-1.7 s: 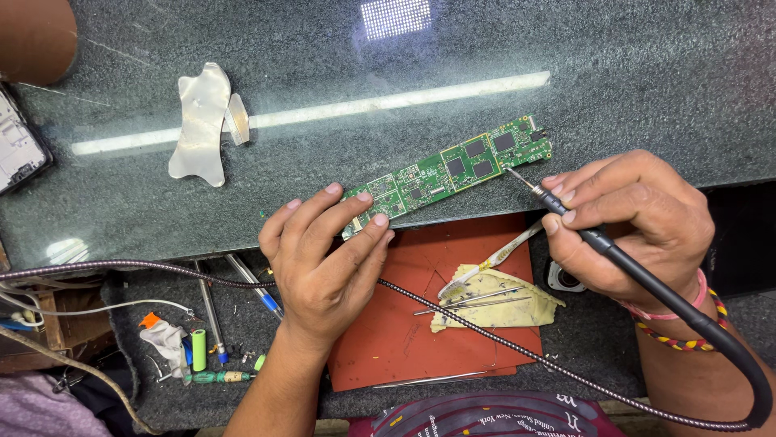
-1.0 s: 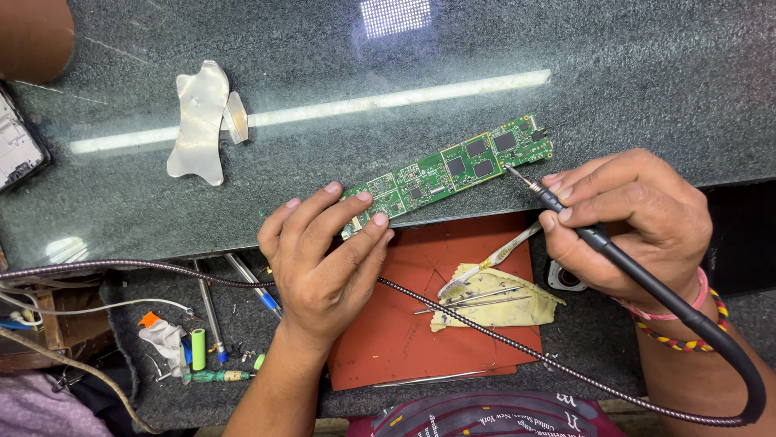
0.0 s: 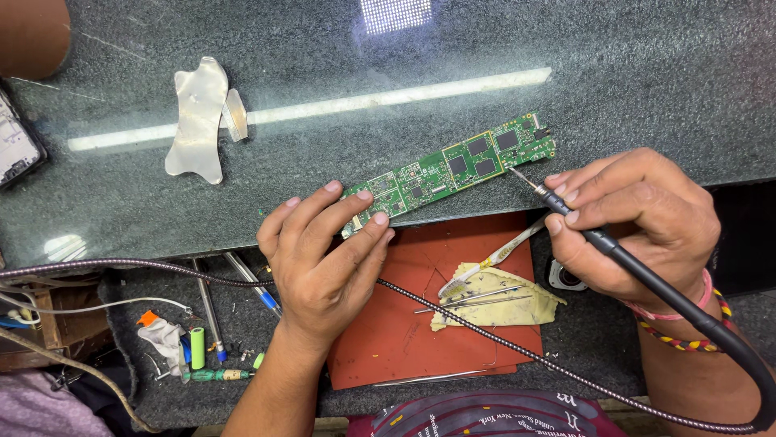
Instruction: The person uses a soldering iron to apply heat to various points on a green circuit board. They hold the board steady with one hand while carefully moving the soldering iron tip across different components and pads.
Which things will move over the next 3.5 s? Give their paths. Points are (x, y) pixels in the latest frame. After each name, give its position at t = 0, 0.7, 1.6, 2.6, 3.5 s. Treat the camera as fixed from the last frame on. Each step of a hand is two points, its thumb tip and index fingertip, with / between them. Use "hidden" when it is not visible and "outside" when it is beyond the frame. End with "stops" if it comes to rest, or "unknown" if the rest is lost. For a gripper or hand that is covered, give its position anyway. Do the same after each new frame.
green circuit board: (443, 172) (444, 174) (444, 174) (423, 185) (410, 196)
black soldering iron: (620, 252) (619, 254) (622, 255) (632, 252) (604, 248)
left hand: (389, 232)/(385, 224) (390, 231)/(386, 225) (389, 232)/(385, 226) (470, 260)/(452, 205) (443, 249)/(441, 212)
right hand: (548, 216)/(579, 217) (548, 217)/(578, 217) (550, 217)/(583, 218) (552, 210)/(582, 209) (544, 237)/(562, 227)

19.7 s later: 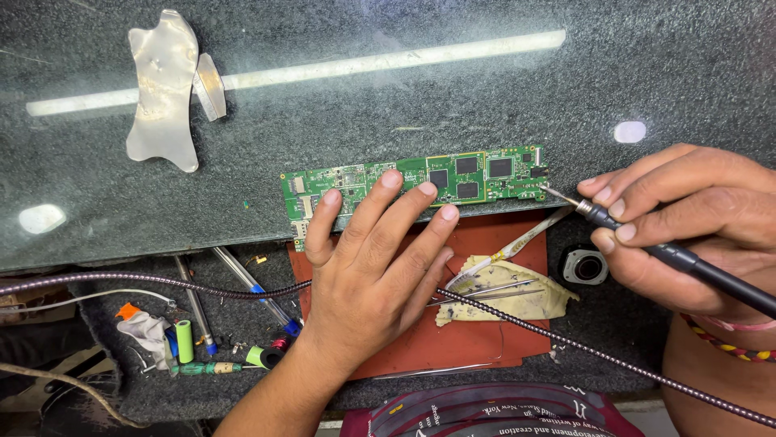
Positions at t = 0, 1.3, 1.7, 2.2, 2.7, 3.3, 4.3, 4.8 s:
green circuit board: (415, 186) (385, 205) (396, 198) (401, 191) stops
black soldering iron: (673, 255) (699, 259) (669, 285) (627, 278) (623, 274) stops
left hand: (446, 251)/(453, 209) (377, 237)/(406, 217) (402, 235)/(417, 214) (411, 230)/(424, 209) stops
right hand: (596, 233)/(631, 234) (605, 222)/(643, 217) (576, 253)/(606, 250) (558, 262)/(584, 250) stops

